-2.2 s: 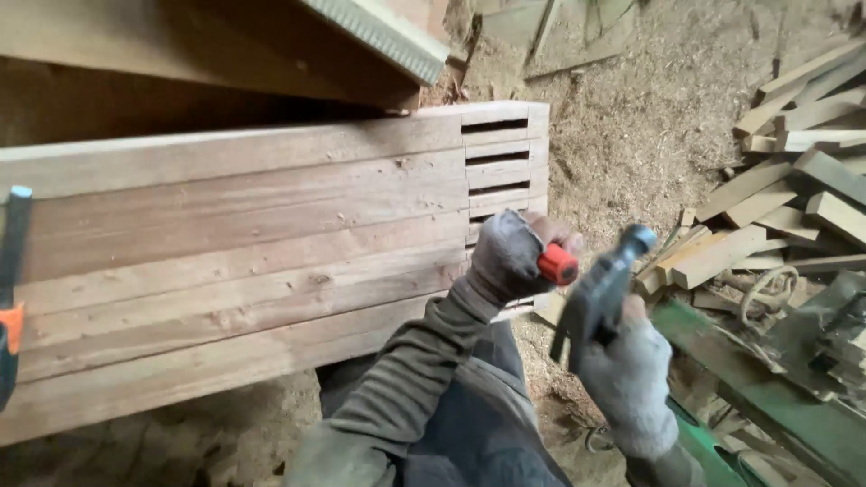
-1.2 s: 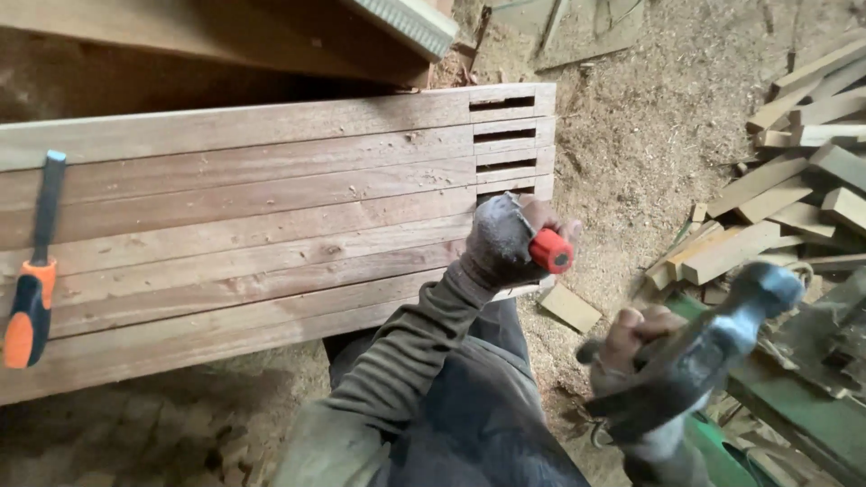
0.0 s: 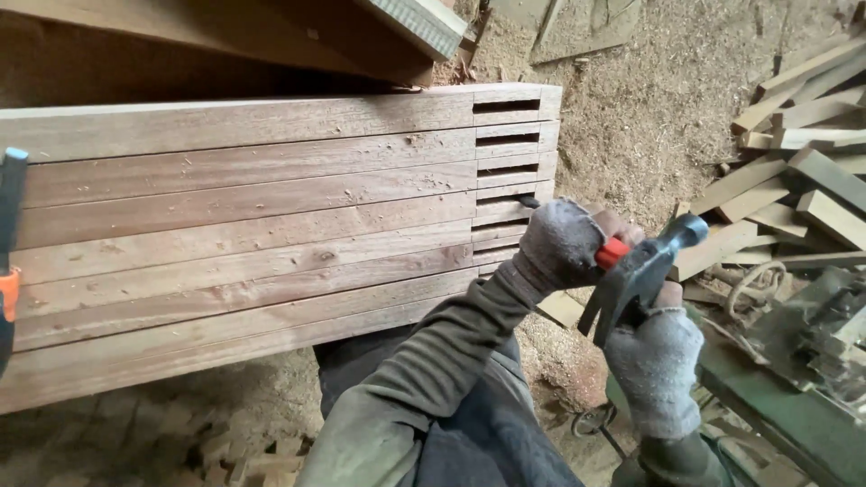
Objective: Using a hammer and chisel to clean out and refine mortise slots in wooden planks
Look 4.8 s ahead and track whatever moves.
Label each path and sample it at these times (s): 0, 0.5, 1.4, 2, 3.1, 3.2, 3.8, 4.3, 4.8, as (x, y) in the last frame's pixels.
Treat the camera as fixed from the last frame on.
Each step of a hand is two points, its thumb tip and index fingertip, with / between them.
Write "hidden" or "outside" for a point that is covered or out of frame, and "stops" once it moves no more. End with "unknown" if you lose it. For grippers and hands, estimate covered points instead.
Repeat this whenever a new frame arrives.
red-handled chisel: (609, 253) (582, 236) (624, 275) (665, 342) (582, 259) (577, 261) (615, 299) (583, 278) (586, 297)
claw hammer: (636, 281) (676, 307) (713, 333) (756, 377) (604, 278) (643, 303) (784, 410) (619, 300) (723, 386)
left hand: (647, 259)/(618, 249) (614, 228)/(594, 229) (641, 281)/(624, 260) (708, 320)/(649, 330) (614, 261)/(595, 256) (605, 265)/(576, 249) (649, 293)/(608, 295) (609, 263)/(577, 265) (617, 279)/(587, 281)
right hand: (628, 294)/(630, 295) (649, 308)/(667, 315) (669, 326)/(687, 331) (710, 351)/(724, 359) (611, 321)/(617, 317) (628, 322)/(638, 324) (709, 364)/(711, 380) (626, 314)/(631, 325) (677, 350)/(683, 357)

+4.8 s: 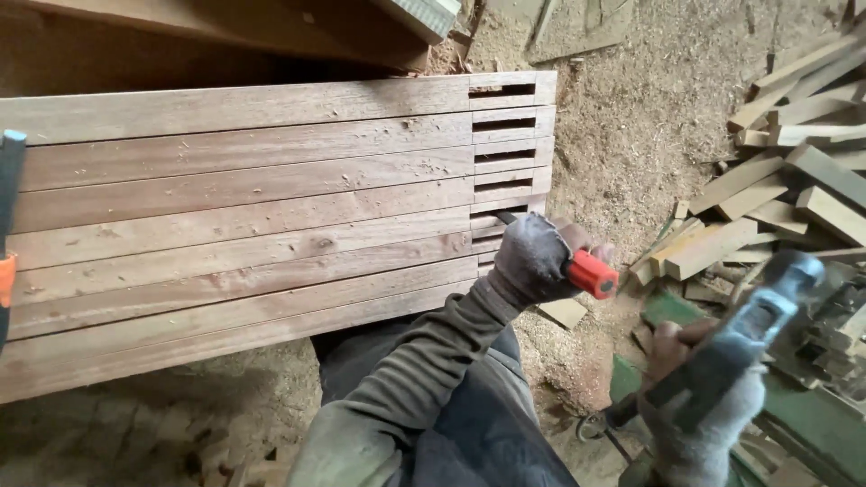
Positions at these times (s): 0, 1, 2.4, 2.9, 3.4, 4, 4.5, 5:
red-handled chisel: (583, 269) (558, 234) (531, 257) (596, 271) (534, 242) (552, 242) (592, 271) (715, 334)
claw hammer: (724, 354) (592, 257) (573, 276) (749, 352) (575, 262) (591, 261) (734, 349) (812, 408)
left hand: (614, 249)/(584, 253) (593, 228)/(572, 232) (565, 255)/(544, 256) (617, 255)/(594, 254) (570, 236)/(542, 243) (575, 249)/(561, 242) (611, 253)/(594, 250) (718, 353)/(725, 286)
right hand: (677, 321)/(683, 328) (601, 291)/(618, 300) (576, 308)/(588, 308) (673, 330)/(685, 336) (585, 310)/(594, 298) (585, 306)/(608, 300) (676, 325)/(681, 363) (714, 368)/(721, 381)

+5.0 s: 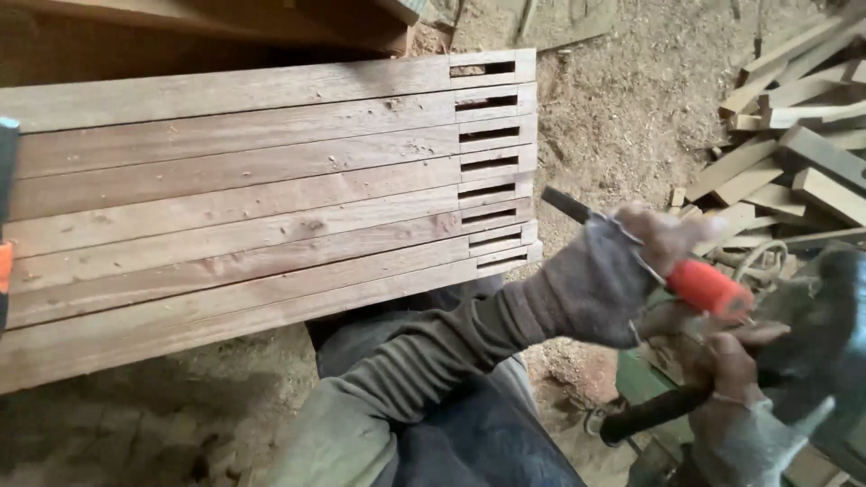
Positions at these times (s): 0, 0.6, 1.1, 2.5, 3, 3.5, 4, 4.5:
red-handled chisel: (690, 280) (635, 262) (568, 208) (517, 214) (579, 252) (507, 220) (667, 291) (610, 274)
claw hammer: (792, 345) (741, 335) (596, 231) (610, 242) (660, 298) (547, 236) (714, 297) (681, 299)
left hand: (692, 296)/(696, 234) (648, 261)/(636, 242) (586, 210)/(579, 201) (534, 223)/(506, 223) (584, 231)/(582, 236) (530, 208)/(520, 213) (654, 268)/(674, 255) (628, 265)/(620, 240)
right hand: (697, 319)/(704, 331) (670, 323)/(682, 332) (577, 237)/(595, 248) (583, 269)/(603, 272) (618, 299)/(624, 297) (540, 252)/(549, 247) (675, 284)/(665, 296) (635, 292)/(637, 307)

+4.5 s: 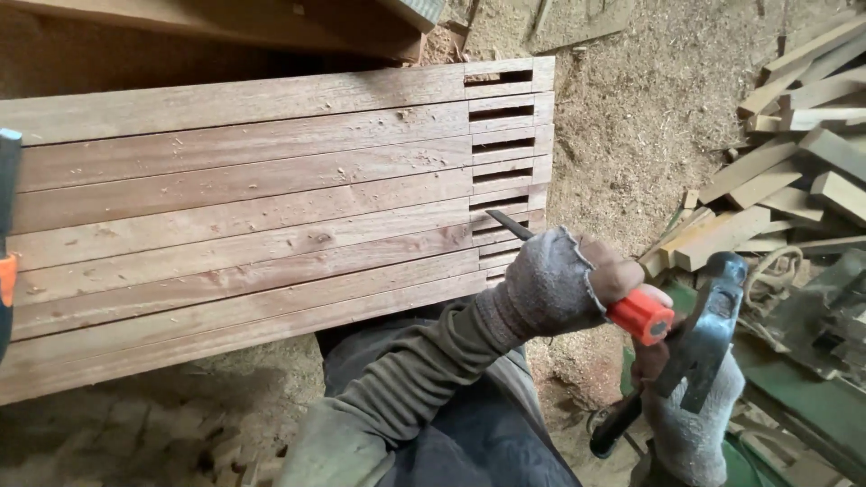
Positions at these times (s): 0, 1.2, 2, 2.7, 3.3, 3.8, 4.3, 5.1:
red-handled chisel: (629, 310) (513, 242) (551, 255) (635, 285) (561, 256) (634, 343) (582, 302) (543, 287)
claw hammer: (701, 338) (551, 274) (589, 273) (756, 322) (615, 291) (764, 399) (635, 328) (609, 309)
left hand: (649, 302)/(643, 277) (551, 234)/(545, 223) (575, 232)/(561, 226) (648, 263)/(654, 251) (582, 227)/(570, 229) (647, 323)/(658, 309) (596, 282)/(586, 270) (574, 274)/(549, 270)
right hand: (652, 326)/(653, 340) (545, 300)/(564, 299) (582, 291)/(600, 273) (706, 316)/(720, 314) (608, 301)/(623, 297) (708, 367)/(714, 376) (652, 335)/(662, 345) (597, 329)/(610, 331)

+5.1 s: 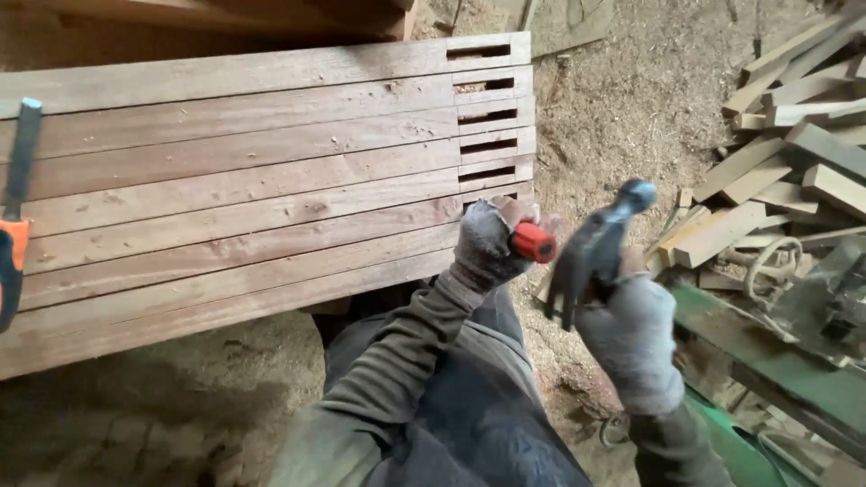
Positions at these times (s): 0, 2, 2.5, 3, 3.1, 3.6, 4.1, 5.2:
red-handled chisel: (528, 239) (563, 229) (578, 234) (573, 239) (573, 236) (591, 239) (588, 232) (550, 238)
claw hammer: (593, 254) (592, 253) (668, 273) (622, 255) (636, 258) (737, 302) (629, 245) (595, 267)
left hand: (556, 222)/(533, 223) (576, 217)/(555, 220) (590, 217)/(569, 222) (587, 228)/(567, 222) (589, 229)/(569, 219) (602, 222)/(589, 220) (600, 231)/(585, 222) (570, 223)/(556, 220)
right hand: (582, 275)/(595, 276) (606, 288)/(618, 290) (600, 257)/(613, 268) (607, 261)/(611, 257) (620, 261)/(619, 262) (710, 283)/(711, 311) (601, 263)/(631, 273) (591, 288)/(608, 285)

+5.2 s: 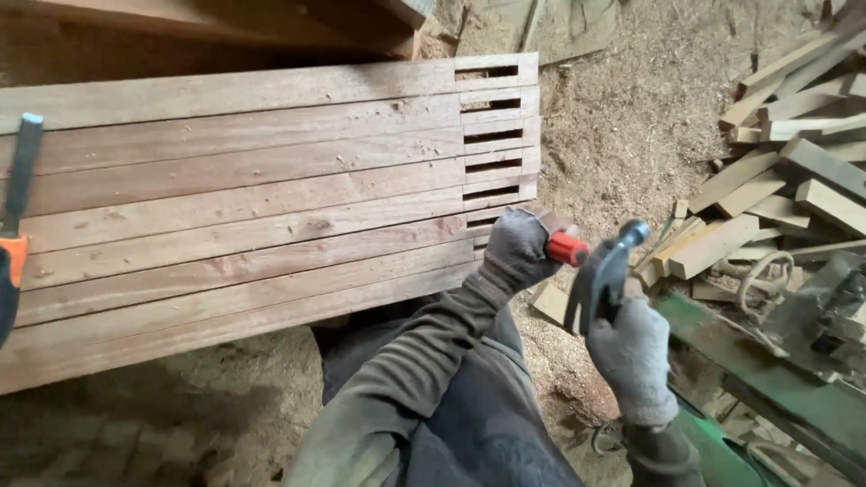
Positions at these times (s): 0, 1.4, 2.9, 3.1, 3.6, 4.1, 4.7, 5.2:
red-handled chisel: (560, 246) (583, 241) (602, 259) (601, 258) (596, 257) (697, 303) (642, 295) (643, 294)
claw hammer: (602, 276) (649, 280) (773, 396) (642, 285) (751, 357) (789, 373) (721, 372) (708, 367)
left hand: (581, 233)/(568, 228) (596, 237)/(583, 232) (620, 249)/(608, 245) (605, 246)/(600, 235) (609, 250)/(606, 248) (689, 322)/(691, 259) (645, 293)/(654, 268) (637, 290)/(649, 264)
right hand: (597, 298)/(613, 295) (595, 283)/(610, 288) (707, 351)/(716, 352) (632, 319)/(644, 317) (676, 324)/(689, 326) (715, 334)/(740, 349) (659, 354)/(674, 361) (647, 351)/(662, 365)

